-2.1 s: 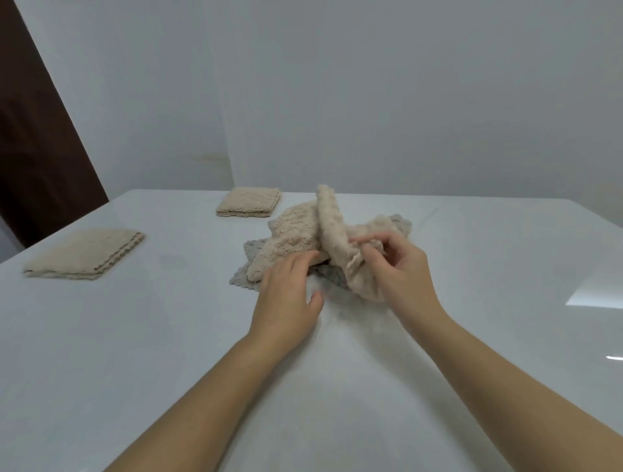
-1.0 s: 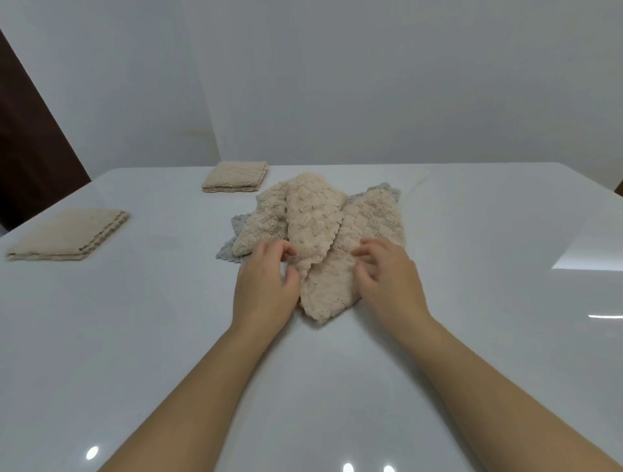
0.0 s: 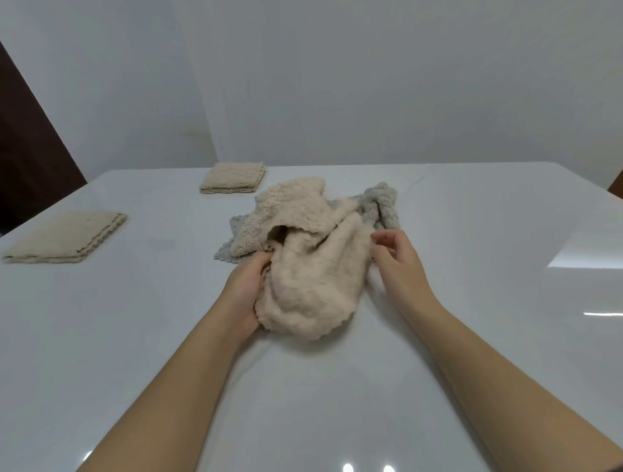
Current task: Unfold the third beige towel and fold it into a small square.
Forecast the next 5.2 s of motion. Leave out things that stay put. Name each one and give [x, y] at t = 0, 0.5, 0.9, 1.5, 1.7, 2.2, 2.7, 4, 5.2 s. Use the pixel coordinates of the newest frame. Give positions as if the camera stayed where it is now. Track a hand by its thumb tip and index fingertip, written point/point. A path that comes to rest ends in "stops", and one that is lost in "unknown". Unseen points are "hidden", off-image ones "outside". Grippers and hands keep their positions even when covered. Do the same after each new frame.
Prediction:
beige textured towel: [313, 268] [316, 276] [342, 304] [337, 348] [345, 360] [339, 341] [342, 361] [344, 389] [341, 321]
left hand: [282, 256]/[293, 257] [245, 265]/[246, 278] [244, 301]/[236, 315] [224, 351]/[216, 309] [271, 345]/[282, 333] [316, 302]/[312, 264] [309, 299]/[308, 263] outside/[279, 411] [250, 292]/[246, 301]
right hand: [374, 245]/[370, 235] [386, 262]/[379, 235] [432, 323]/[423, 325] [347, 325]/[348, 286] [352, 320]/[353, 289] [343, 314]/[345, 278] [354, 306]/[352, 271] outside/[382, 412] [423, 279]/[431, 290]

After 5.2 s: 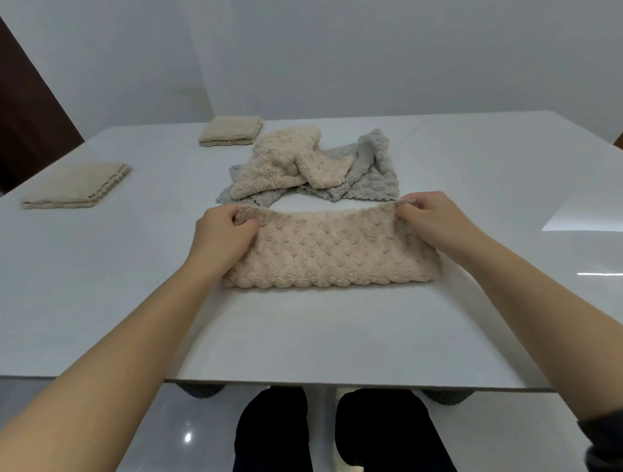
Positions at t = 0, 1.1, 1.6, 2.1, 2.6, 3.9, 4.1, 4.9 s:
left hand: [249, 224]/[245, 231] [290, 218]/[292, 203] [294, 230]/[287, 205] [291, 229]/[279, 205] [330, 216]/[319, 193] [292, 232]/[283, 205] [291, 231]/[282, 204] [317, 227]/[317, 205]
right hand: [405, 210]/[412, 219] [402, 205]/[396, 187] [314, 222]/[316, 193] [350, 220]/[360, 196] [348, 221]/[360, 197] [322, 231]/[326, 205] [334, 230]/[346, 203] [339, 224]/[342, 207]

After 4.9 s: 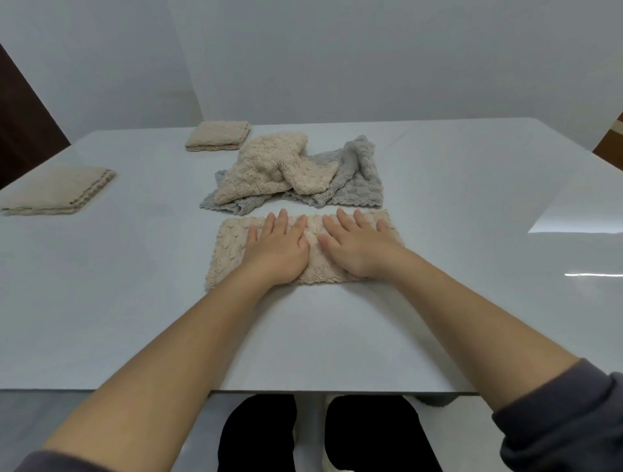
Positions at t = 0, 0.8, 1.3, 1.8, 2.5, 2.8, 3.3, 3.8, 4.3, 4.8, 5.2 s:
beige textured towel: [310, 248] [309, 249] [309, 250] [308, 250] [299, 249] [317, 248] [336, 245] [324, 243] [289, 252] [295, 253] [295, 252]
left hand: [301, 234]/[302, 211] [283, 232]/[276, 210] [220, 229]/[187, 209] [234, 244]/[211, 261] [235, 217]/[235, 222] [304, 205]/[297, 212] [315, 220]/[313, 193] [278, 211]/[288, 202] [206, 219]/[206, 231] [231, 225]/[228, 210] [227, 219]/[222, 213]
right hand: [322, 231]/[326, 213] [328, 232]/[328, 209] [316, 222]/[320, 192] [299, 247]/[304, 216] [286, 241]/[292, 216] [331, 195]/[317, 205] [351, 211]/[346, 209] [344, 188]/[322, 196] [268, 207]/[254, 195] [350, 222]/[355, 207] [354, 225]/[364, 211]

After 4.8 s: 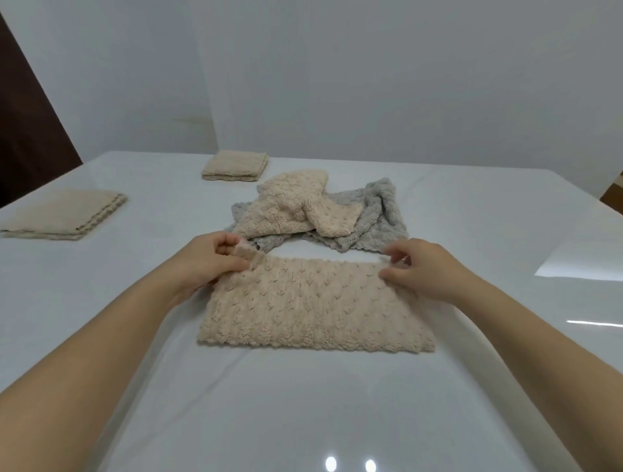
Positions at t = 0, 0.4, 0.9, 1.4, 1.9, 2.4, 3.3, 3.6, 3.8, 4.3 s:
beige textured towel: [317, 302] [318, 302] [322, 299] [315, 301] [312, 298] [365, 302] [381, 295] [377, 297] [376, 300] [363, 320]
left hand: [251, 267]/[248, 251] [248, 261]/[243, 254] [245, 235]/[238, 250] [235, 239]/[220, 267] [238, 257]/[233, 265] [347, 256]/[359, 253] [377, 283]/[375, 250] [381, 300]/[379, 260] [364, 260]/[365, 239] [340, 274]/[325, 285]
right hand: [378, 272]/[382, 254] [382, 276]/[395, 262] [407, 241]/[400, 239] [404, 245]/[403, 239] [317, 282]/[322, 250] [390, 251]/[367, 263] [395, 243]/[377, 249] [404, 250]/[391, 238] [394, 249]/[381, 236] [363, 281]/[347, 254]

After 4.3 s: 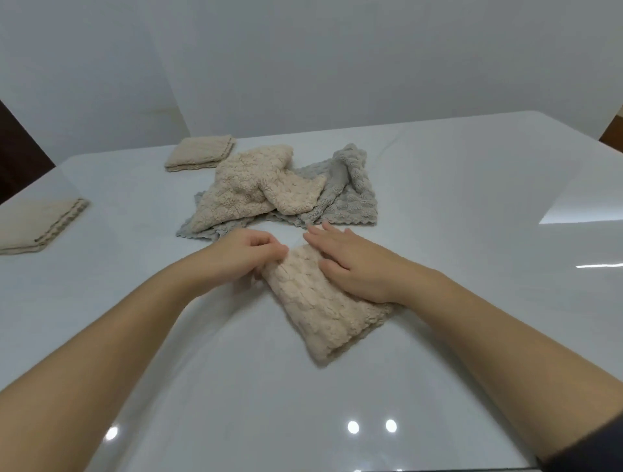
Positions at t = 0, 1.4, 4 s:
beige textured towel: [326, 297] [329, 296] [307, 284]
left hand: [294, 253]/[284, 266] [288, 274]/[311, 270] [216, 343]/[245, 326]
right hand: [322, 257]/[306, 231] [316, 263]/[297, 235] [313, 256]/[323, 225]

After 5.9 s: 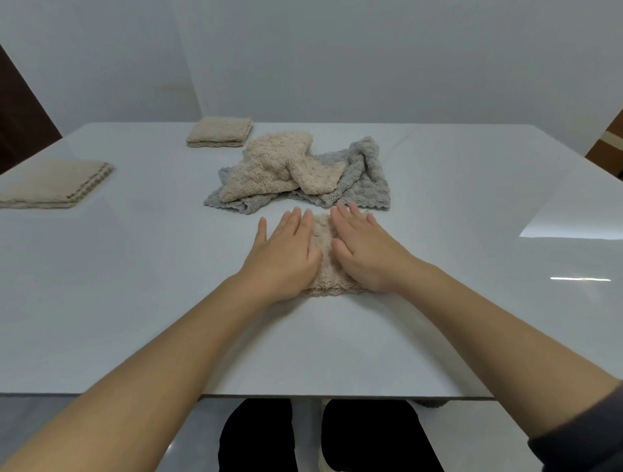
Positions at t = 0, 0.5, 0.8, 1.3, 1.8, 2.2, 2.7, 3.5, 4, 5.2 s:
beige textured towel: [327, 253] [330, 254] [331, 254] [333, 254] [332, 254] [332, 255] [330, 256] [363, 209] [415, 133] [423, 134]
left hand: [310, 240]/[307, 207] [325, 248]/[319, 214] [324, 247]/[316, 217] [325, 248]/[327, 217] [323, 247]/[312, 217] [325, 249]/[314, 217] [284, 219]/[275, 225] [338, 182]/[341, 189] [382, 130]/[385, 128] [416, 140]/[406, 127]
right hand: [335, 238]/[334, 206] [337, 249]/[341, 217] [336, 249]/[342, 218] [338, 248]/[347, 218] [338, 248]/[348, 217] [339, 247]/[349, 216] [352, 238]/[359, 203] [388, 200]/[379, 205] [431, 130]/[430, 130] [441, 134]/[438, 147]

